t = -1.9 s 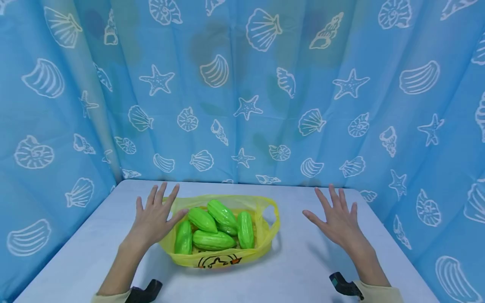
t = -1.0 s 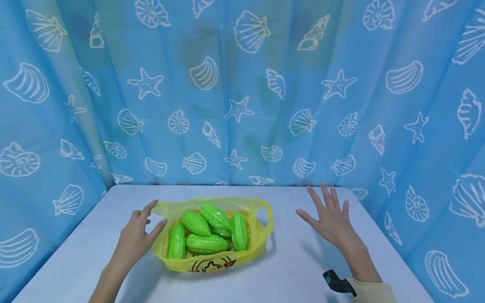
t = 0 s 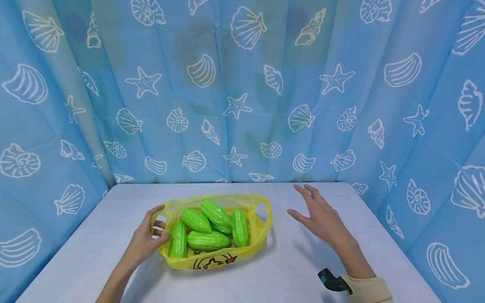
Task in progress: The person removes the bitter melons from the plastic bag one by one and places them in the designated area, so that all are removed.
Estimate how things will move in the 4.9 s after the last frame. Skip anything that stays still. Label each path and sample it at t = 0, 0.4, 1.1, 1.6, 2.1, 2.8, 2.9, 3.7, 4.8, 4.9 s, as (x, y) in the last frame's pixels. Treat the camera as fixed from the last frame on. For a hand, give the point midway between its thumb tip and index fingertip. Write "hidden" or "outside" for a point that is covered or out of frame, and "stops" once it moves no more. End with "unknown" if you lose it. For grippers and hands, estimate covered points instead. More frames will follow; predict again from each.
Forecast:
right hand: (294, 197) (291, 198) (275, 193) (259, 195) (246, 206) (244, 212) stops

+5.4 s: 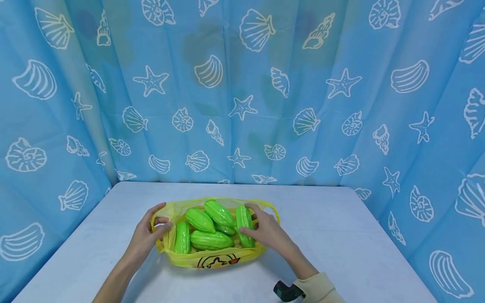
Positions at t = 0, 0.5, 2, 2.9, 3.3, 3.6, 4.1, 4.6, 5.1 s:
green bitter melon: (245, 226) (248, 221) (275, 202) (281, 201) (283, 201) (284, 200) (286, 201) (288, 202) (287, 206)
right hand: (246, 213) (249, 208) (276, 191) (283, 189) (285, 189) (287, 189) (288, 190) (291, 191) (290, 195)

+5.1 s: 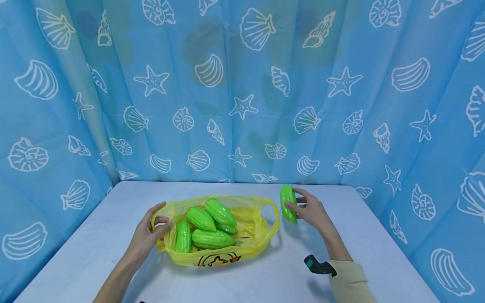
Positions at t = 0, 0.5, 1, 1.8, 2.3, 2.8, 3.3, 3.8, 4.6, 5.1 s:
green bitter melon: (288, 205) (287, 210) (287, 211) stops
right hand: (291, 194) (290, 199) (289, 200) (290, 201) (289, 202) (289, 204) (290, 205) (290, 206) (293, 202) (294, 198)

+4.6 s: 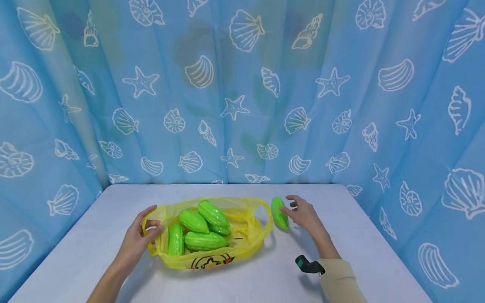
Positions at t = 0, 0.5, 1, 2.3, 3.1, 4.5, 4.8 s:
right hand: (286, 201) (286, 198) (284, 193) (267, 194) (254, 202) (242, 215) (240, 213)

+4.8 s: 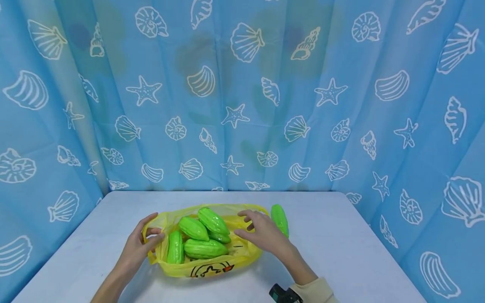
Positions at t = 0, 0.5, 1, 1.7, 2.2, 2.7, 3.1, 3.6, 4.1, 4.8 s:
right hand: (240, 220) (236, 217) (233, 215) (225, 214) (221, 215) stops

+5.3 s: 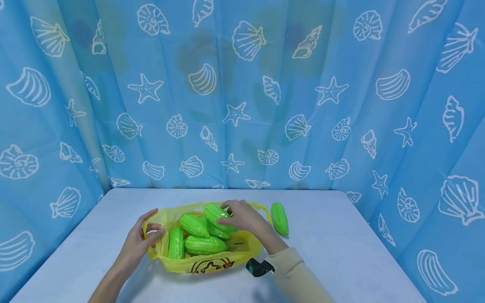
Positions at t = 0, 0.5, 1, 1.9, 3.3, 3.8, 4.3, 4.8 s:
green bitter melon: (220, 217) (224, 218) (229, 219) (248, 219) (282, 208) (288, 208) (292, 209) (293, 210)
right hand: (223, 213) (227, 213) (233, 214) (253, 215) (284, 204) (290, 203) (294, 203) (296, 205)

